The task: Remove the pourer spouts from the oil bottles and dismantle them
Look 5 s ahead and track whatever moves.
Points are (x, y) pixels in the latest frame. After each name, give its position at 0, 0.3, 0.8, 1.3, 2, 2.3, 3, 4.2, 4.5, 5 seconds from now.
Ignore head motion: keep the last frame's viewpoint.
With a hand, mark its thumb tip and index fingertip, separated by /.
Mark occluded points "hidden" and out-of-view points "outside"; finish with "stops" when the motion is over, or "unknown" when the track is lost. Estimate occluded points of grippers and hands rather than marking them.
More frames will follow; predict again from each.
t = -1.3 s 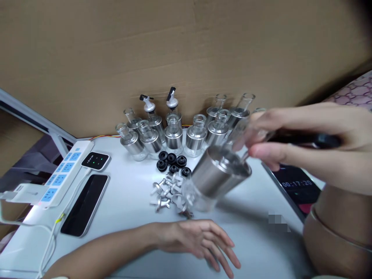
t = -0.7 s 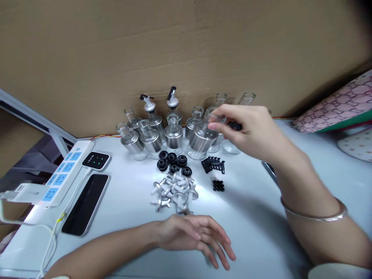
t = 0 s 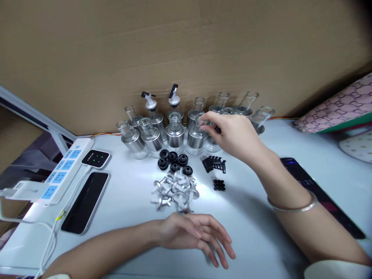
silver pourer spout body: hidden hidden hidden (206, 217) (204, 215) (204, 217) (202, 221) (202, 227) stops
black pourer lever: hidden hidden hidden (206, 200) (204, 199) (206, 202) (203, 207) (220, 165) (222, 164) (220, 168)
black ribbed pourer stopper: (218, 129) (238, 125) (214, 193) (205, 224) (201, 222) (201, 223) hidden hidden hidden hidden
left hand: (199, 238)/(226, 243) (200, 236)/(227, 242) (205, 212)/(228, 230) (205, 208)/(216, 244) (202, 207)/(201, 233) (197, 203)/(208, 238) (216, 243)/(209, 244) (216, 254)/(206, 250) stops
right hand: (204, 127)/(201, 124) (216, 118)/(209, 119) (192, 192)/(196, 194) (202, 215)/(202, 187) (200, 207)/(204, 198) (200, 209)/(205, 202) (195, 220)/(208, 205) (225, 163)/(225, 168) (229, 161)/(229, 164) (228, 167)/(225, 170)

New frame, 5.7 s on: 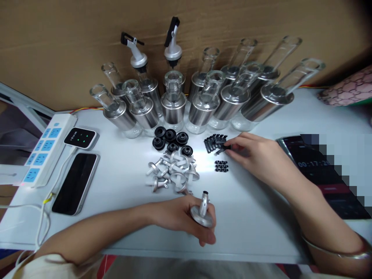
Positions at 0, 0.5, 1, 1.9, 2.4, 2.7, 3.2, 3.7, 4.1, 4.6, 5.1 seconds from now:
black pourer lever: (221, 150) (220, 153) (234, 149) (230, 146) (231, 146) (229, 146) (223, 145) stops
small black spout cap: (206, 192) (205, 192) (206, 192) (206, 191) (205, 191) (206, 191) (206, 191) (205, 190) (203, 191) (216, 169) (228, 150)
left hand: (220, 248)/(205, 235) (223, 249)/(205, 234) (219, 247)/(206, 233) (220, 245)/(207, 234) (221, 245)/(207, 233) (221, 245)/(207, 233) (221, 245)/(208, 233) (221, 240)/(208, 233) (222, 248)/(208, 236) (224, 248)/(208, 237) (225, 263)/(210, 233)
right hand: (229, 149)/(227, 147) (228, 152)/(226, 153) (238, 146)/(239, 151) (232, 153)/(233, 142) (231, 152)/(234, 134) (232, 151)/(227, 135) (227, 152)/(221, 138) (228, 150)/(225, 154) (205, 194)/(197, 200) (204, 197)/(217, 214) (233, 155)/(230, 157)

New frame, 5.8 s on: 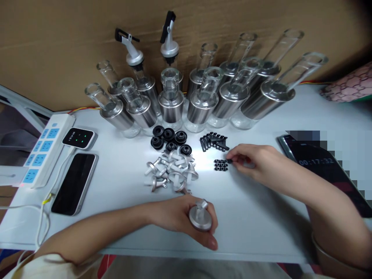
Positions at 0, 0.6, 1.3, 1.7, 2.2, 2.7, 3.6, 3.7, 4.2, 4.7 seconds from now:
silver pourer spout body: (200, 215) (200, 213) (204, 201) (205, 190) (213, 191) (210, 187) (208, 185) (206, 184) (203, 189) (206, 186)
black ribbed pourer stopper: hidden hidden (211, 211) (219, 193) (229, 190) (222, 189) (219, 186) (218, 185) (215, 190) (220, 185)
left hand: (219, 259)/(208, 234) (222, 251)/(208, 236) (199, 185)/(221, 212) (205, 188)/(229, 210) (214, 200)/(211, 183) (205, 200)/(196, 185) (205, 191)/(185, 179) (204, 187)/(183, 179) (196, 174)/(173, 196) (206, 192)/(184, 193)
right hand: (237, 162)/(228, 162) (229, 169)/(230, 172) (215, 193)/(212, 189) (211, 206)/(213, 190) (232, 198)/(219, 194) (214, 177)/(231, 200) (217, 182)/(234, 203) (216, 183)/(236, 204) (211, 190)/(227, 207) (214, 190)/(217, 193)

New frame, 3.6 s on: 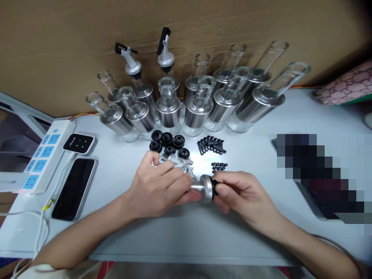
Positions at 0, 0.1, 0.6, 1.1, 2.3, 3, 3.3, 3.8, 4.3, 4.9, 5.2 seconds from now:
silver pourer spout body: (203, 188) (202, 186) (199, 191) (202, 189) (211, 202) (205, 197) (176, 179) hidden hidden hidden hidden
black ribbed pourer stopper: (214, 188) (213, 187) (211, 192) (216, 187) (219, 199) (224, 201) (234, 163) (206, 157) (179, 153) stops
pile of silver spout bodies: (174, 164) (174, 164) (174, 164) (174, 164) (174, 164) (174, 164) (174, 164) (177, 180) (179, 183) (179, 188) (180, 189)
left hand: (201, 193)/(182, 183) (199, 190)/(181, 183) (192, 177)/(171, 199) (202, 194)/(181, 196) (217, 220)/(198, 205) (190, 188)/(187, 190) (157, 175)/(165, 172) (170, 204)/(170, 190) (179, 209)/(179, 178) (173, 200)/(176, 182) (170, 195)/(174, 179)
right hand: (212, 184)/(229, 205) (210, 185)/(231, 206) (206, 193)/(222, 209) (210, 192)/(213, 196) (218, 196)/(225, 209) (229, 212)/(219, 204) (236, 170)/(236, 165) (211, 164)/(208, 154) (178, 148)/(170, 149) (174, 150)/(169, 149) (169, 152)/(169, 150)

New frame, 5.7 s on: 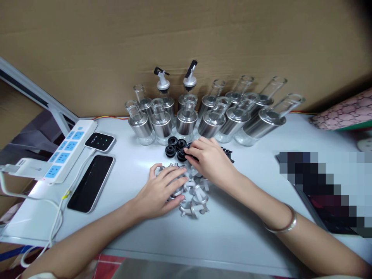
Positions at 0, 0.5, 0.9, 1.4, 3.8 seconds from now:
glass oil bottle with steel sleeve: (188, 100) (188, 100) (188, 100) (188, 100) (286, 202)
silver pourer with black lever: (190, 78) (190, 78) (190, 78) (190, 78) (321, 102)
pile of silver spout bodies: (191, 191) (187, 190) (184, 190) (183, 189) (181, 185)
left hand: (182, 194)/(187, 181) (183, 205)/(184, 171) (185, 214)/(185, 174) (180, 228)/(190, 179) (202, 263)/(207, 257)
right hand: (185, 155)/(185, 156) (216, 190)/(212, 172) (199, 192)/(202, 174) (208, 197)/(193, 176) (279, 76)/(298, 53)

